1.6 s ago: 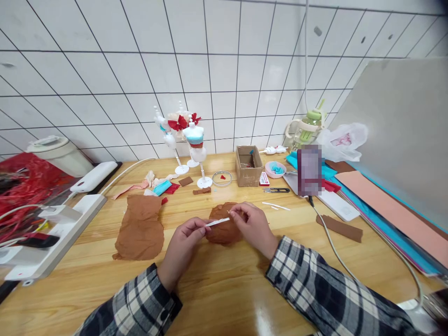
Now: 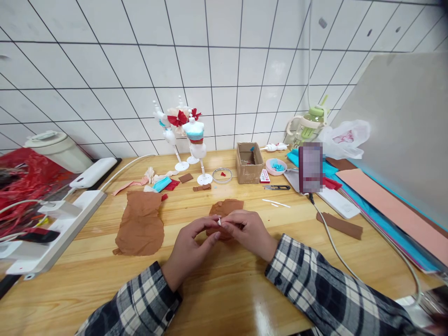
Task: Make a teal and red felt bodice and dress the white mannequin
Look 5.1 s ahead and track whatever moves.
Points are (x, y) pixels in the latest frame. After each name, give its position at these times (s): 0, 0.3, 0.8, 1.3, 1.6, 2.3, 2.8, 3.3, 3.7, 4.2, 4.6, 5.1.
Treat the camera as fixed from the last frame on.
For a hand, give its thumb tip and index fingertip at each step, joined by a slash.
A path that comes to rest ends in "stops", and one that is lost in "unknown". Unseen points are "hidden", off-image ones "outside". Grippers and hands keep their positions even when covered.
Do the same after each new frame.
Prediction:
thin white strip: (220, 221) (214, 223) (207, 218) (206, 211) (207, 211) (204, 212) (205, 218) (212, 223) (221, 211) (207, 219) (206, 218) (208, 221)
left hand: (218, 233)/(220, 229) (218, 231)/(219, 220) (211, 220)/(211, 222) (214, 215)/(211, 218) (214, 215)/(212, 218) (210, 217)/(209, 218) (212, 221)/(210, 228) (214, 228)/(216, 232) (210, 220)/(214, 222) (217, 227)/(223, 226) (214, 225)/(217, 222) (217, 233)/(223, 234)
right hand: (223, 224)/(218, 226) (218, 234)/(213, 217) (223, 225)/(218, 217) (248, 172)/(247, 175) (256, 155)/(252, 151) (232, 201)/(225, 197) (216, 227)/(214, 224) (224, 220)/(223, 220) (230, 212)/(230, 214) (221, 227)/(218, 226) (222, 227)/(214, 220) (221, 230)/(220, 230)

